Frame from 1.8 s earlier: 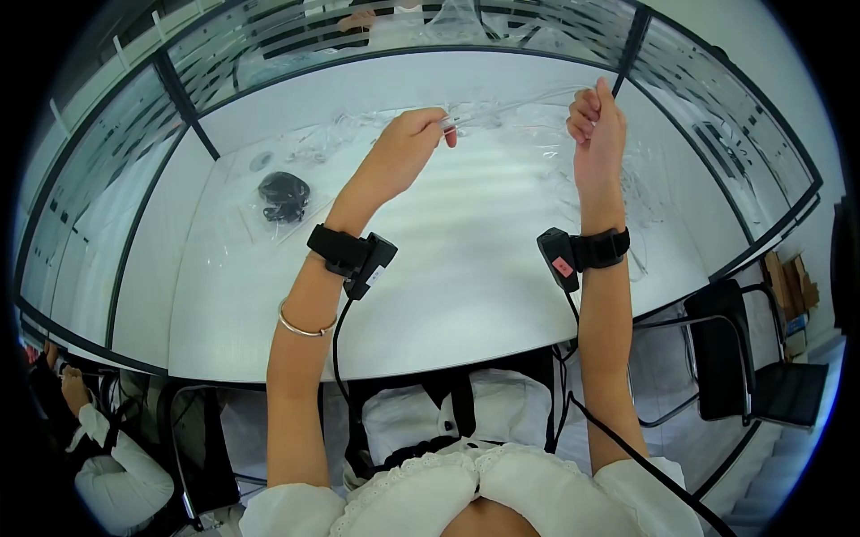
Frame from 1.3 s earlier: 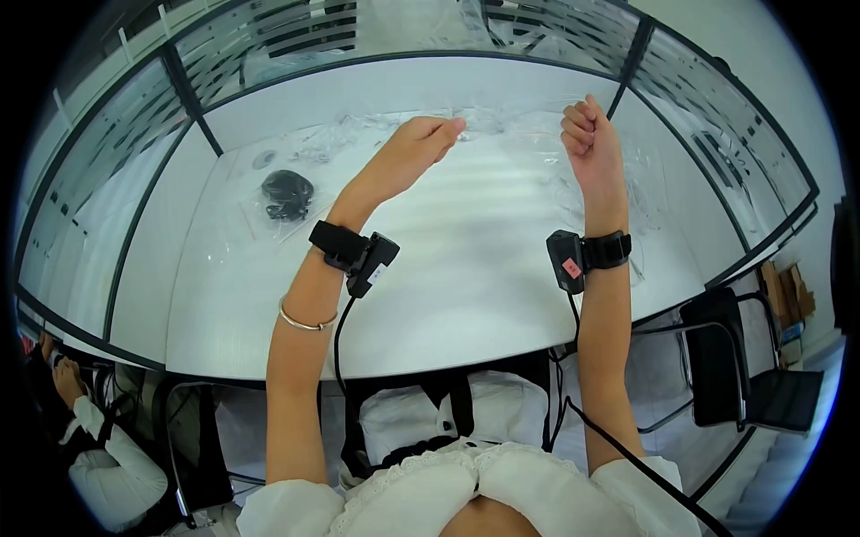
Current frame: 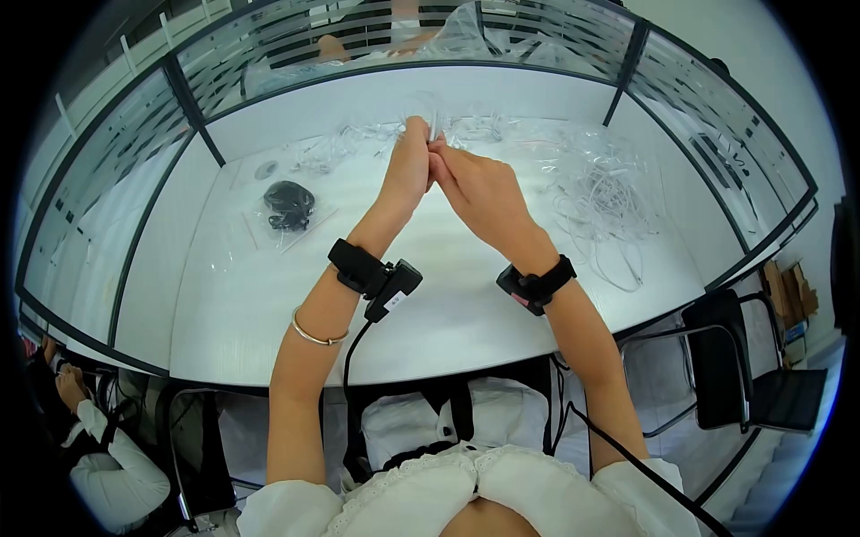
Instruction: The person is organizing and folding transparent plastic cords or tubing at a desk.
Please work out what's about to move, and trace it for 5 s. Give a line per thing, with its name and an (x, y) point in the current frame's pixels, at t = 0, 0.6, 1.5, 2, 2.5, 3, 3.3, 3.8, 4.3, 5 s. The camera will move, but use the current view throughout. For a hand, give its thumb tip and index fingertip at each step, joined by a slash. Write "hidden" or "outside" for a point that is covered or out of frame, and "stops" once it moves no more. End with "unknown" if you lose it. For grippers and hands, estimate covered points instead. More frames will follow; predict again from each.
white earphone cable: (431, 125) (411, 124) (432, 124) (471, 161) (429, 128) (453, 138) (458, 129) (447, 129) (440, 143) (491, 138)
left hand: (426, 122)/(440, 148) (402, 110)/(421, 135) (437, 113)/(438, 139) (477, 171)/(474, 185) (435, 132)/(440, 152) (462, 145)/(457, 148) (460, 143)/(462, 151) (437, 117)/(439, 139) (428, 127)/(429, 149) (482, 164)/(473, 177)
right hand: (434, 163)/(444, 170) (424, 166)/(425, 171) (467, 134)/(469, 131) (480, 132)/(480, 126) (462, 152)/(452, 146) (466, 142)/(460, 146) (472, 136)/(460, 140) (457, 134)/(448, 133) (449, 146)/(443, 147) (513, 110)/(503, 120)

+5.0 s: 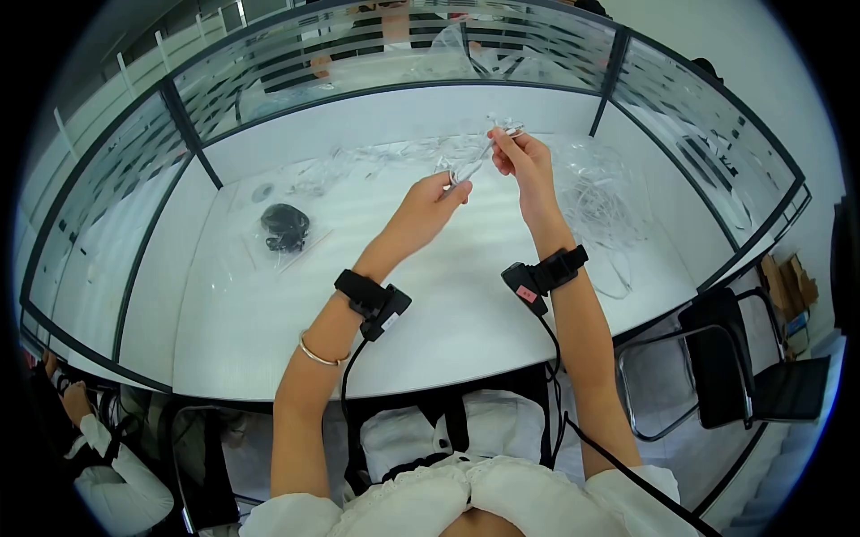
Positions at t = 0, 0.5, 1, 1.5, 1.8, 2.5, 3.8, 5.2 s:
white earphone cable: (477, 158) (475, 165) (462, 174) (460, 171) (462, 171) (460, 169) (468, 161) (446, 173)
left hand: (469, 184)/(461, 196) (457, 207)/(446, 219) (447, 207)/(439, 208) (435, 207)/(439, 204) (435, 204)/(440, 199) (437, 198)/(439, 212) (443, 196)/(442, 217) (447, 210)/(450, 213)
right hand: (498, 130)/(488, 140) (491, 131)/(481, 140) (466, 141)/(467, 154) (473, 140)/(471, 151) (475, 138)/(472, 151) (472, 138)/(469, 150) (485, 130)/(480, 142) (462, 134)/(458, 147)

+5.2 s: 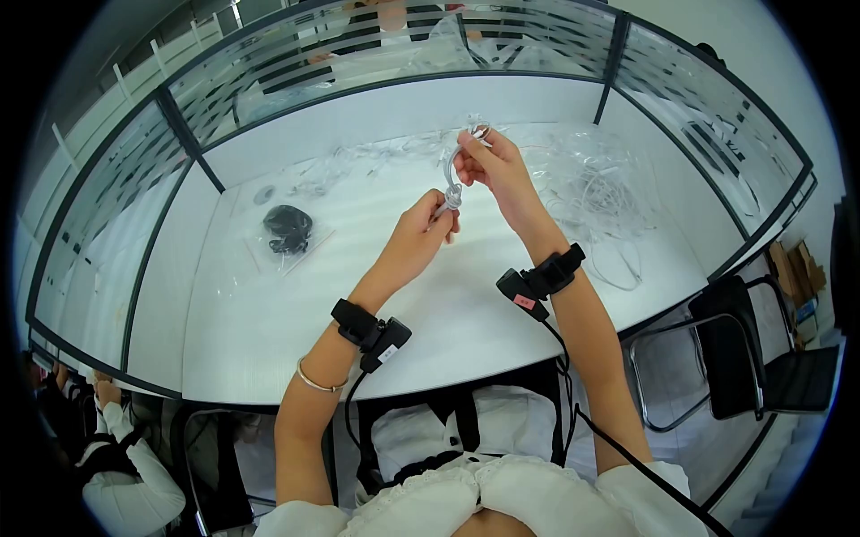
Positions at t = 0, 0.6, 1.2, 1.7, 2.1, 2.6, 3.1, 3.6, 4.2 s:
white earphone cable: (450, 175) (444, 184) (414, 191) (418, 186) (416, 182) (416, 179) (433, 182) (431, 200) (422, 189)
left hand: (453, 213)/(456, 215) (451, 206)/(443, 219) (413, 184)/(416, 210) (416, 181)/(424, 209) (415, 176)/(427, 189) (416, 184)/(426, 191) (426, 206)/(426, 198) (455, 215)/(452, 178) (428, 206)/(425, 224)
right hand: (465, 133)/(461, 146) (442, 157)/(435, 164) (422, 192)/(429, 186) (429, 186)/(434, 174) (431, 175)/(432, 165) (430, 182)/(425, 163) (437, 176)/(442, 176) (433, 188)/(423, 184) (442, 161)/(435, 167)

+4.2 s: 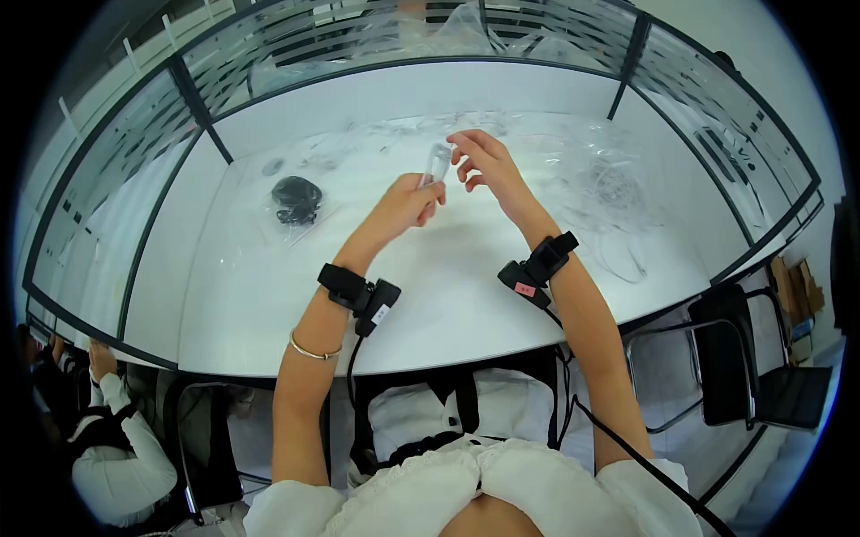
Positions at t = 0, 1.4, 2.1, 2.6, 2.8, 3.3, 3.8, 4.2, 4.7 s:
white earphone cable: (435, 168) (460, 140) stops
white earphone cable: hidden hidden hidden (545, 196) (461, 208) (427, 218) (441, 181) (454, 196) (403, 202)
clear bag of black cables: (296, 200) (294, 193) (268, 198) (262, 204) stops
left hand: (442, 183)/(438, 201) (324, 204)/(322, 189) (287, 210)/(292, 204) (286, 191)/(292, 177) (309, 180)/(315, 166) (400, 236)/(407, 213) (385, 196)/(384, 209) (403, 211)/(406, 174) (371, 164)/(390, 183)
right hand: (459, 139)/(452, 145) (553, 139)/(552, 137) (585, 164)/(596, 142) (545, 200)/(543, 195) (462, 225)/(443, 211) (458, 246)/(454, 237) (485, 150)/(480, 162) (463, 170)/(461, 171) (440, 212)/(436, 207)

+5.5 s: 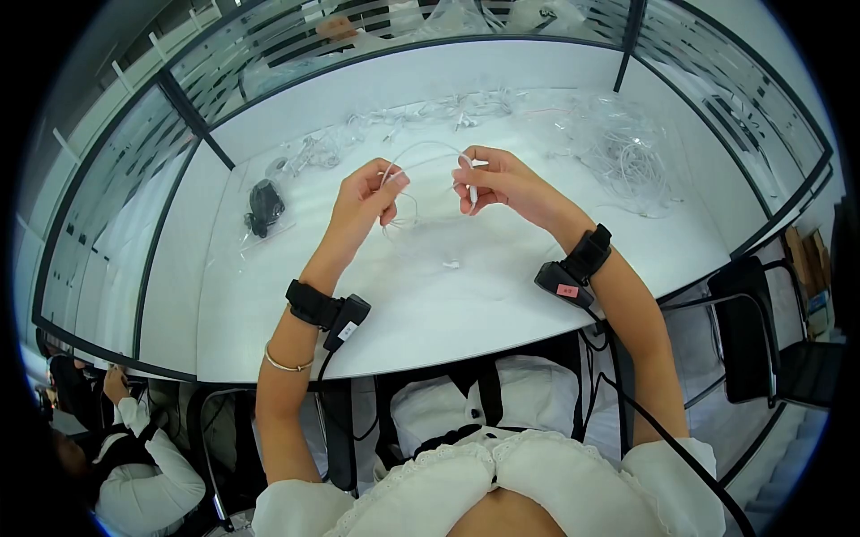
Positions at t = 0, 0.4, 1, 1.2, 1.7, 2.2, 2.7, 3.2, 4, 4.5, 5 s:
white earphone cable: (419, 181) (413, 171) (422, 171) (415, 162) (420, 150) (457, 157) (416, 161) (426, 155) (361, 107) (358, 154) (414, 167)
left hand: (405, 179)/(406, 185) (363, 153)/(370, 168) (342, 154)/(335, 179) (342, 138)/(321, 172) (355, 99)/(339, 136) (414, 73)/(390, 100) (393, 77)/(373, 109) (390, 93)/(369, 121) (271, 69)/(284, 80) (313, 72)/(342, 79) (406, 120)/(418, 118)
right hand: (458, 169)/(463, 178) (470, 163)/(473, 159) (519, 109)/(546, 127) (549, 83)/(539, 120) (553, 90)/(562, 115) (491, 224)/(471, 187) (456, 141)/(455, 136) (448, 141)/(436, 132) (542, 96)/(533, 103) (471, 184)/(448, 159) (498, 106)/(483, 135)

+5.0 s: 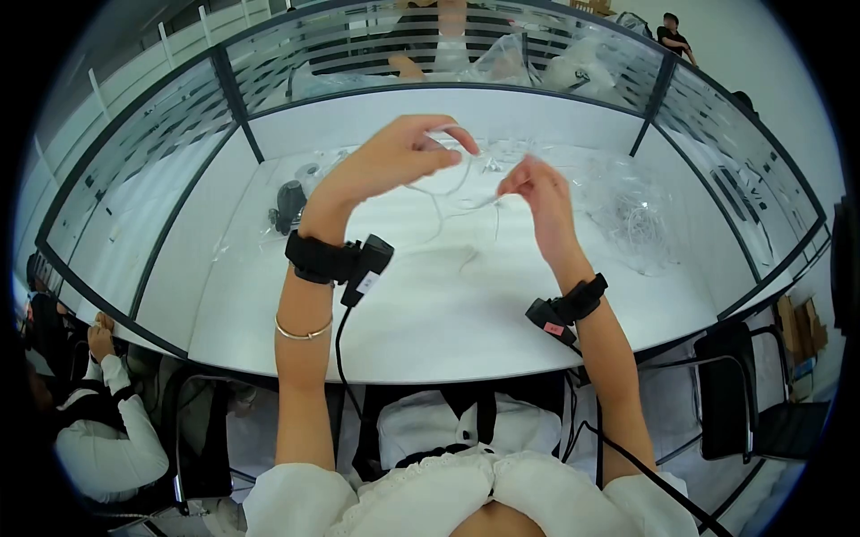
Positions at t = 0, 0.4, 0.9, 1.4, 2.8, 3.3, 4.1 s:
white earphone cable: (454, 199) (456, 179) (425, 194) (453, 186) (460, 202) (451, 130) (430, 84)
left hand: (459, 157)/(468, 157) (413, 133)/(401, 123) (384, 107)/(371, 104) (342, 97)/(334, 99) (319, 175)/(324, 176) (179, 103)/(172, 134) (103, 96)/(96, 133)
right hand: (533, 159)/(515, 182) (561, 148)/(565, 167) (609, 139)/(593, 158) (573, 146)/(584, 168) (637, 150)/(629, 166) (660, 148)/(653, 160) (712, 186)/(704, 200)

